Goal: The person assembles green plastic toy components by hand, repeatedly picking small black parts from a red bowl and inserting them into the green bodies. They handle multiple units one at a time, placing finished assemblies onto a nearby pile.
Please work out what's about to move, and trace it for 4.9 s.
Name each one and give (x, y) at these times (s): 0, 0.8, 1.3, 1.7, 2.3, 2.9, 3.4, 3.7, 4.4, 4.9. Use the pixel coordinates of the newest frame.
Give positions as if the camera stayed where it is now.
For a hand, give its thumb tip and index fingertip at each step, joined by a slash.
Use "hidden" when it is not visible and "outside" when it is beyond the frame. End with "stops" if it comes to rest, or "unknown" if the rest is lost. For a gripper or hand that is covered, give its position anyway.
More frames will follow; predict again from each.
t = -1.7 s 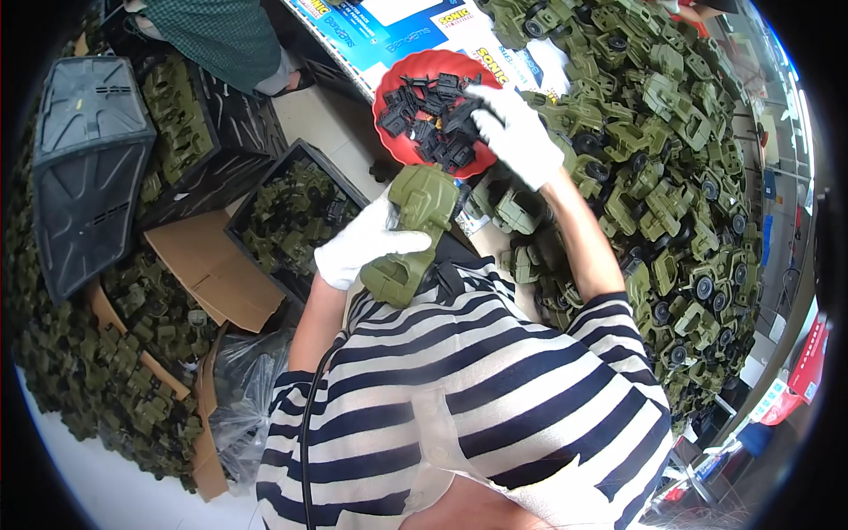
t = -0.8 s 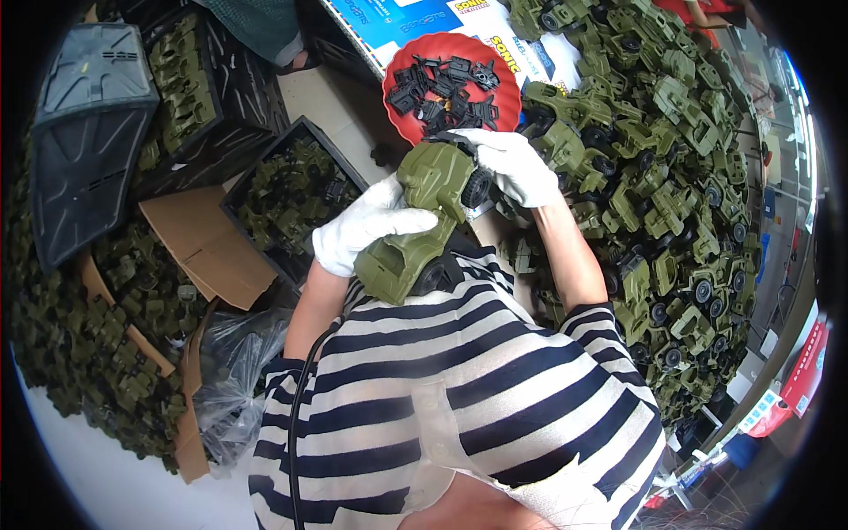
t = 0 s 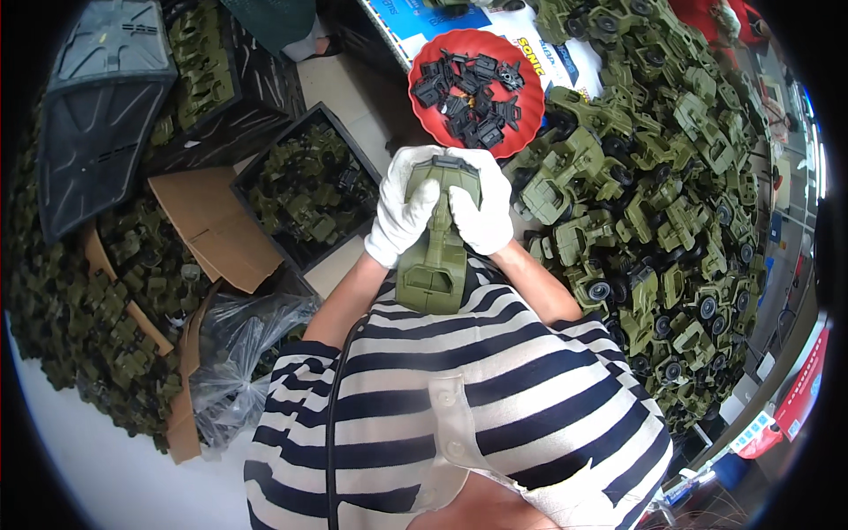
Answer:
green toy quad bike: hidden (484, 7) (412, 57) (390, 177) (423, 193) (430, 205) (438, 211) (429, 209) (433, 219) (441, 227)
small black plastic bumper: hidden hidden hidden hidden (500, 79) (483, 130) (478, 139) (489, 126) (474, 142) (450, 153)
left hand: (438, 187)/(437, 154) (313, 171)/(310, 170) (334, 116)/(311, 95) (395, 159)/(388, 133) (443, 197)/(434, 136) (454, 211)/(441, 138) (455, 225)/(443, 143) (455, 210)/(454, 147) (455, 207)/(458, 159) (433, 231)/(435, 134)
right hand: (446, 195)/(453, 156) (466, 13)/(504, 10) (452, 80)/(450, 68) (484, 89)/(493, 78) (492, 93)/(486, 72) (500, 135)/(481, 109) (492, 144)/(473, 127) (508, 141)/(484, 115) (494, 153)/(466, 134) (464, 179)/(454, 140)

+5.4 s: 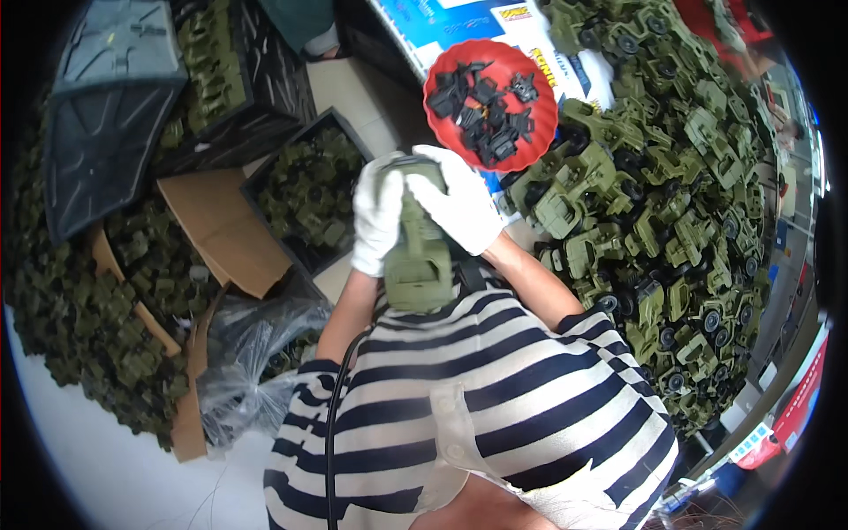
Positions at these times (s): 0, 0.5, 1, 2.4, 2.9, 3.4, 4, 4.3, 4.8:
green toy quad bike: hidden hidden hidden (486, 120) (405, 226) (403, 231) (437, 220) (427, 220) (425, 256)
small black plastic bumper: hidden hidden hidden hidden (486, 106) (507, 78) (464, 179) (468, 184) (467, 162)
left hand: (393, 175)/(390, 161) (312, 184)/(296, 184) (390, 142)/(374, 125) (337, 174)/(296, 151) (425, 232)/(409, 156) (408, 215)/(395, 159) (380, 180)/(421, 163) (420, 198)/(434, 169) (406, 199)/(436, 192)
right hand: (416, 189)/(424, 153) (564, 34)/(582, 53) (562, 32)/(578, 34) (528, 158)/(529, 116) (476, 128)/(472, 82) (514, 75)/(500, 65) (444, 206)/(462, 145) (467, 219)/(467, 146) (485, 183)/(457, 152)

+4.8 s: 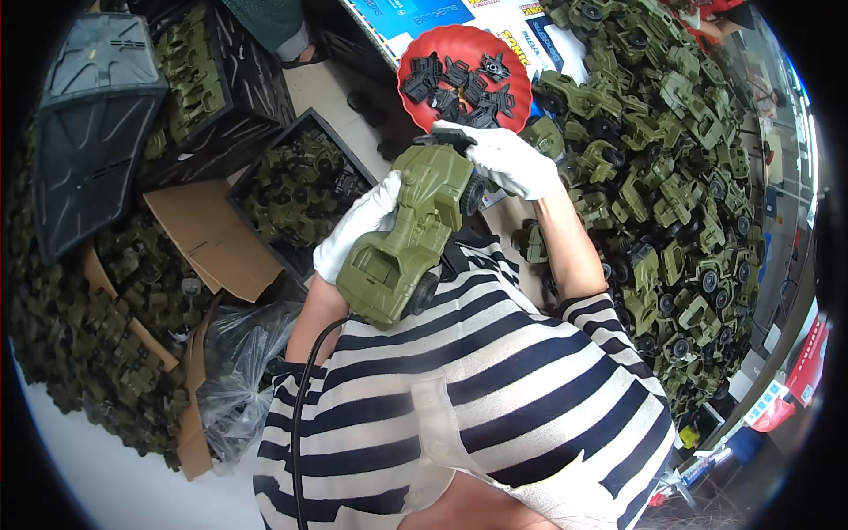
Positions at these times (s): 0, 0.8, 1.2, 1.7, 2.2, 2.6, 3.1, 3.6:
green toy quad bike: (411, 233) (410, 231) (409, 236) (411, 237) (417, 270) (406, 235) (653, 344) hidden
small black plastic bumper: (447, 138) (443, 140) (443, 141) (444, 149) (427, 188) (417, 148) hidden hidden
left hand: (389, 177)/(418, 171) (384, 178)/(420, 170) (382, 186)/(417, 176) (389, 193)/(410, 170) (429, 255)/(419, 173) (406, 177)/(389, 128) (512, 206)/(515, 182) (421, 194)/(420, 180)
right hand: (466, 156)/(437, 131) (460, 155)/(432, 128) (465, 159)/(435, 131) (464, 167)/(436, 138) (435, 251)/(444, 173) (415, 207)/(437, 156) (633, 361)/(640, 341) (719, 352)/(709, 362)

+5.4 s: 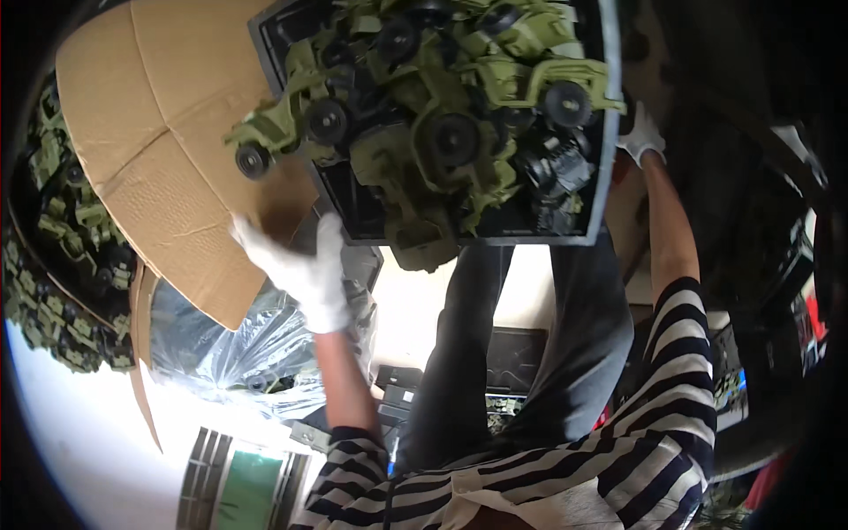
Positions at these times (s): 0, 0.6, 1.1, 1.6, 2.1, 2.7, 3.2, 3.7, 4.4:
green toy quad bike: (294, 117) (314, 179) (332, 230) (378, 225) (360, 234) hidden hidden hidden hidden
green toy quad bike with grille: hidden hidden hidden (698, 145) (397, 212) (344, 268) (381, 261) (323, 110) (305, 77)
left hand: (334, 226)/(258, 208) (274, 85)/(251, 41) (337, 269)/(304, 253) (403, 261)/(348, 215) (348, 252)/(332, 231) (270, 293)/(310, 215) (288, 286)/(329, 233) (274, 84)/(295, 86) (311, 198)/(288, 181)
right hand: (614, 138)/(637, 103) (617, 118)/(631, 100) (637, 110)/(647, 106) (671, 172)/(680, 160) (353, 232)/(363, 217) (377, 363)/(369, 306) (454, 325)/(478, 257) (542, 246)/(545, 221) (609, 50)/(649, 34)

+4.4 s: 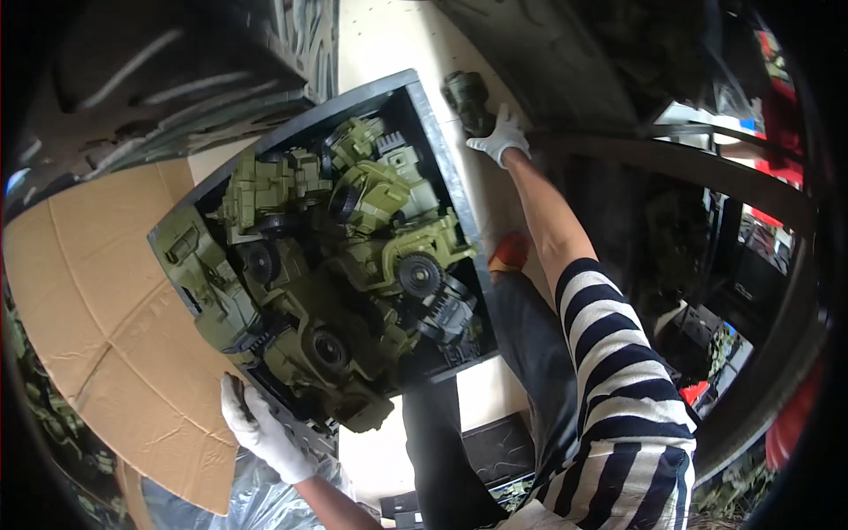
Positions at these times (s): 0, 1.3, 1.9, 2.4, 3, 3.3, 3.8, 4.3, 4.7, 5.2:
left hand: (249, 392)/(224, 379) outside/(299, 510) unknown
right hand: (473, 144)/(506, 107) (382, 425)/(424, 328) unknown

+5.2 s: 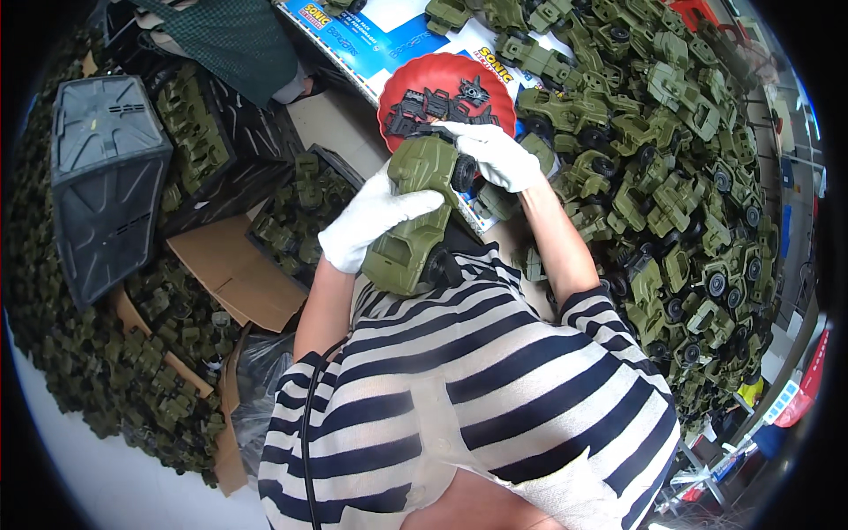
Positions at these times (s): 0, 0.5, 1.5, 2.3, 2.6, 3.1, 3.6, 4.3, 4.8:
green toy quad bike: (415, 215) (420, 212) (421, 235) hidden hidden hidden hidden hidden hidden
small black plastic bumper: (435, 132) (423, 134) (428, 168) hidden hidden hidden hidden hidden hidden
green toy quad bike: (534, 58) (534, 58) (534, 58) (534, 58) (528, 51) (484, 163) (383, 215) (396, 220) (411, 221)
small black plastic bumper: hidden hidden hidden hidden hidden hidden hidden (454, 91) (437, 137)
left hand: (438, 200)/(434, 156) (443, 196)/(410, 145) (411, 179)/(416, 155) (364, 147)/(366, 146) (371, 152)/(374, 149) (409, 140)/(406, 115) (382, 209)/(372, 167) (415, 217)/(392, 159) (422, 205)/(433, 165)
right hand: (454, 142)/(434, 126) (452, 139)/(425, 127) (429, 190)/(440, 160) (687, 82)/(706, 77) (530, 58)/(535, 37) (507, 163)/(474, 130) (434, 163)/(441, 165) (456, 84)/(460, 85) (458, 153)/(434, 127)

